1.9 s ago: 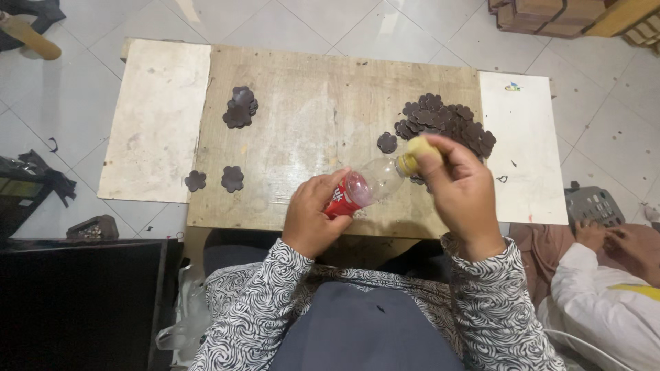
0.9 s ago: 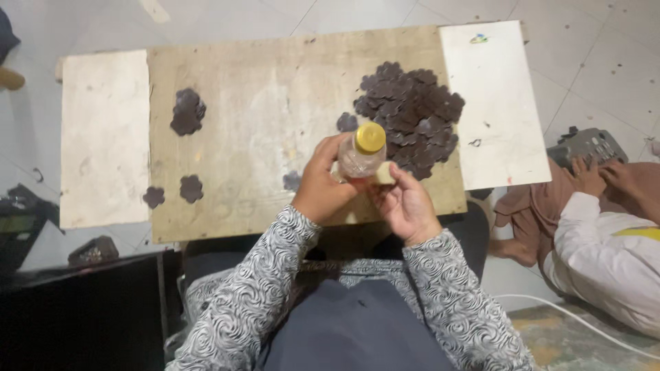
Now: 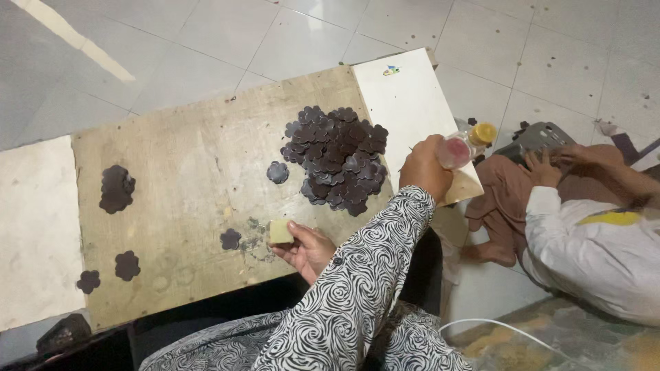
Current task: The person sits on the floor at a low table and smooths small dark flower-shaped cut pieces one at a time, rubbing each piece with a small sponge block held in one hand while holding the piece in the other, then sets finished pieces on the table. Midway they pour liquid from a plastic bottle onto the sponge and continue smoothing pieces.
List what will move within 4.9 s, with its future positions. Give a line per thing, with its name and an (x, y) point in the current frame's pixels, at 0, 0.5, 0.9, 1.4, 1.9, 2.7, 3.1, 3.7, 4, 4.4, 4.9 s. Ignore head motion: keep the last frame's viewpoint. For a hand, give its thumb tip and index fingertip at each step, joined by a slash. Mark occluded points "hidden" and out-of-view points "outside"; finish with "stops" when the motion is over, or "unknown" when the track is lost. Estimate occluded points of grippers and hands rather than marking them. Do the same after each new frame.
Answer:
clear plastic bottle with red label and yellow cap: (461, 147) (469, 141) (476, 129) (473, 135) (468, 139) stops
small yellow sponge block: (280, 232) (289, 218) (282, 227) (279, 224) (316, 188) hidden hidden (297, 214) (310, 210) hidden hidden
dark brown flower-shaped piece: (230, 239) (230, 239) (230, 239) (230, 239) (230, 239) (244, 233) (248, 229) (248, 225) (262, 230) (273, 252) (267, 244)
left hand: (446, 170)/(441, 141) (477, 200)/(455, 141) (504, 134)/(475, 111) (494, 141)/(473, 119) (377, 268)/(383, 250) (258, 236)/(231, 217) (263, 234)/(233, 213) (259, 235)/(247, 222) (267, 234)/(261, 231) (277, 243)/(281, 227) (273, 243)/(277, 225)
right hand: (295, 218)/(281, 221) (325, 202)/(311, 204) (292, 214)/(279, 219) (290, 210)/(282, 215) (329, 179)/(320, 181) (260, 231)/(250, 223) (262, 232)/(248, 224) (304, 209)/(297, 204) (320, 203)/(311, 200) (279, 250)/(260, 236) (274, 249)/(253, 238)

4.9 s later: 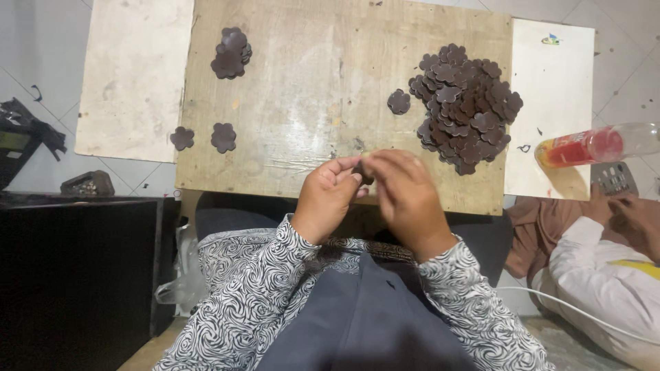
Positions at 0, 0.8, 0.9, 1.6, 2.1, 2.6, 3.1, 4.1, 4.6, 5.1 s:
small yellow sponge block: hidden (374, 157) (358, 166) (435, 145) (352, 172) (357, 171) (362, 170) hidden hidden (385, 168)
dark brown flower-shaped piece: (362, 171) (354, 166) (352, 160) (332, 167) (345, 177) (348, 181) (355, 184) (347, 169) (338, 163) (253, 78)
left hand: (360, 174)/(367, 158) (347, 170)/(354, 155) (346, 168)/(354, 152) (323, 165)/(329, 154) (353, 182)/(356, 170) (350, 189)/(355, 178) (354, 192)/(359, 182) (333, 166)/(356, 158) (324, 161)/(334, 151) (235, 98)/(216, 89)
right hand: (378, 178)/(367, 159) (377, 179)/(369, 161) (370, 185)/(363, 165) (446, 151)/(445, 140) (369, 185)/(363, 170) (365, 185)/(354, 169) (364, 173)/(359, 160) (343, 206)/(336, 192) (374, 181)/(372, 165) (392, 176)/(393, 163)

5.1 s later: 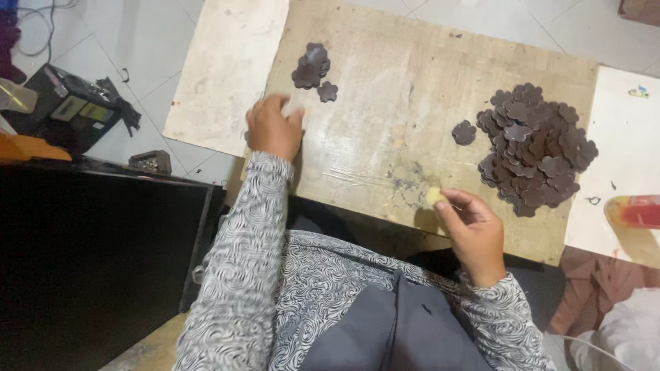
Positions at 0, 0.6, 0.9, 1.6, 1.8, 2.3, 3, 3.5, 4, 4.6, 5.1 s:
small yellow sponge block: (435, 196) (459, 195) (454, 194) (399, 193) (412, 193) (402, 194) (408, 188) (380, 202) (398, 195) hidden hidden
dark brown flower-shaped piece: (288, 138) (286, 133) (291, 136) (395, 193) (394, 192) (400, 187) (385, 200) (385, 202) (384, 204) (385, 194) (380, 194)
left hand: (303, 106)/(287, 96) (279, 130)/(278, 128) (278, 132)/(292, 133) (381, 181)/(397, 182) (375, 184)/(392, 184) (382, 181)/(398, 183) (375, 209)/(387, 198) (378, 217)/(392, 208) (379, 213)/(392, 201) (374, 190)/(392, 191) (368, 187)/(388, 187)
right hand: (442, 205)/(444, 192) (470, 200)/(469, 189) (469, 196)/(464, 184) (408, 207)/(408, 191) (410, 206)/(411, 191) (409, 207)/(410, 193) (410, 201)/(413, 188) (390, 212)/(391, 198) (403, 207)/(403, 194) (378, 228)/(377, 213) (393, 216)/(393, 202)

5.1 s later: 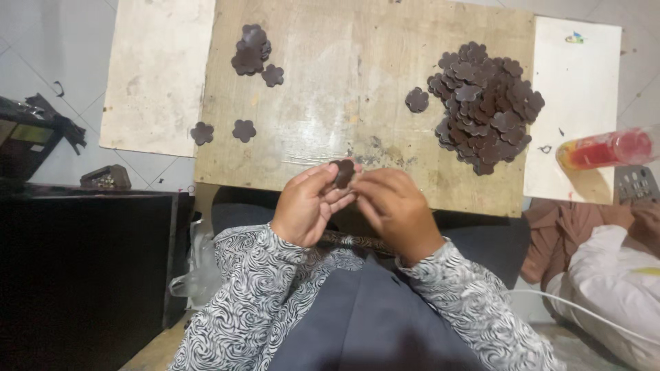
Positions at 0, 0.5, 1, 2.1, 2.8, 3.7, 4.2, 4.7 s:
small yellow sponge block: hidden (380, 166) (368, 185) (372, 198) hidden (375, 180) (374, 180) (363, 191)
dark brown flower-shaped piece: (343, 173) (346, 176) (350, 182) (352, 185) (355, 187) (261, 95) stops
dark brown flower-shaped piece: (243, 130) (243, 130) (243, 130) (243, 130) (243, 130) (247, 129) (298, 139) (344, 182)
left hand: (331, 168)/(352, 166) (336, 175)/(350, 172) (350, 192)/(359, 183) (347, 187)/(356, 163) (347, 188)/(360, 166) (254, 133)/(237, 123) (295, 147)/(288, 133) (339, 182)/(347, 174)
right hand: (359, 194)/(356, 179) (390, 176)/(390, 163) (378, 193)/(380, 176) (368, 202)/(366, 186) (370, 184)/(363, 168) (378, 189)/(381, 174) (377, 191)/(378, 175) (370, 203)/(371, 182)

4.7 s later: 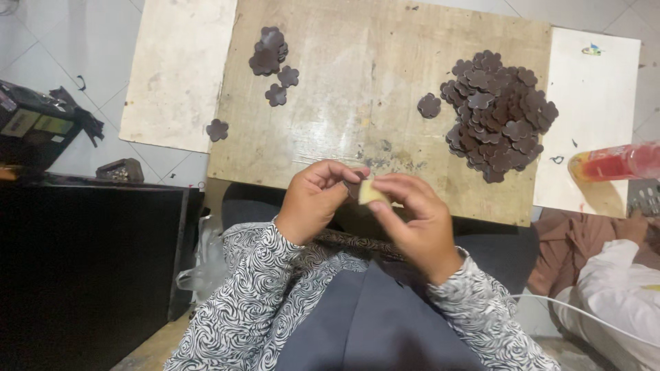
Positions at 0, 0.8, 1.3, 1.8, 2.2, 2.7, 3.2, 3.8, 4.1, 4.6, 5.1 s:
small yellow sponge block: (371, 193) (376, 172) (357, 184) (394, 157) (453, 172) (421, 171) (401, 175) (367, 183) (371, 186) (370, 190) (385, 186)
dark brown flower-shaped piece: (354, 183) (362, 190) (360, 194) (359, 197) (353, 198) (354, 196) (359, 201) (356, 186) (358, 182) stops
left hand: (348, 183)/(356, 175) (351, 195)/(352, 161) (356, 197)/(356, 164) (349, 199)/(355, 178) (345, 198)/(354, 182) (347, 198)/(346, 188) (359, 196)/(369, 185) (352, 191)/(363, 172) (351, 189)/(361, 169) (346, 180)/(356, 159) (346, 182)/(349, 170)
right hand: (378, 205)/(379, 184) (383, 190)/(376, 174) (367, 206)/(363, 191) (401, 159)/(398, 149) (460, 178)/(455, 168) (426, 171)/(426, 164) (372, 203)/(364, 183) (379, 202)/(373, 180) (384, 201)/(380, 181) (373, 207)/(368, 190) (397, 197)/(395, 180)

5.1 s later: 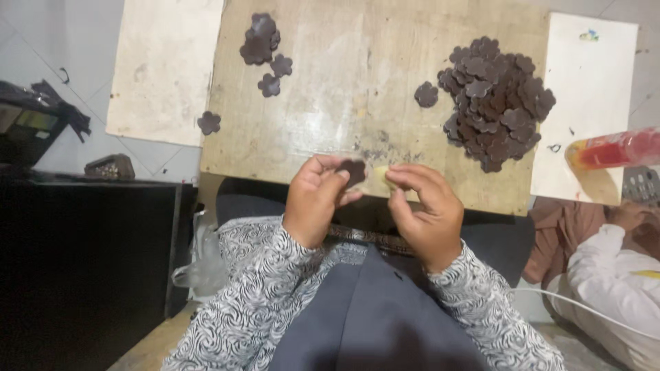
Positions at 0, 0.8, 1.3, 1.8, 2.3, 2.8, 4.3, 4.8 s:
small yellow sponge block: (383, 178) (378, 177) (375, 176) (367, 182) (389, 179) (461, 161) (404, 184) (410, 191)
dark brown flower-shaped piece: (352, 172) (362, 192) (360, 190) (358, 186) (258, 77) (243, 79) stops
dark brown flower-shaped piece: (209, 123) (209, 123) (209, 123) (209, 123) (209, 123) (206, 125) (365, 188) (345, 203)
left hand: (343, 174)/(346, 163) (359, 200)/(365, 182) (356, 199)/(364, 180) (358, 197)/(361, 177) (270, 78)/(238, 59) (206, 125)/(202, 122) (357, 198)/(371, 186) (336, 192)/(379, 169)
right hand: (395, 189)/(393, 172) (374, 191)/(365, 174) (383, 192)/(375, 175) (382, 203)/(376, 185) (399, 188)/(399, 174) (471, 166)/(469, 149) (421, 189)/(409, 169) (426, 194)/(418, 172)

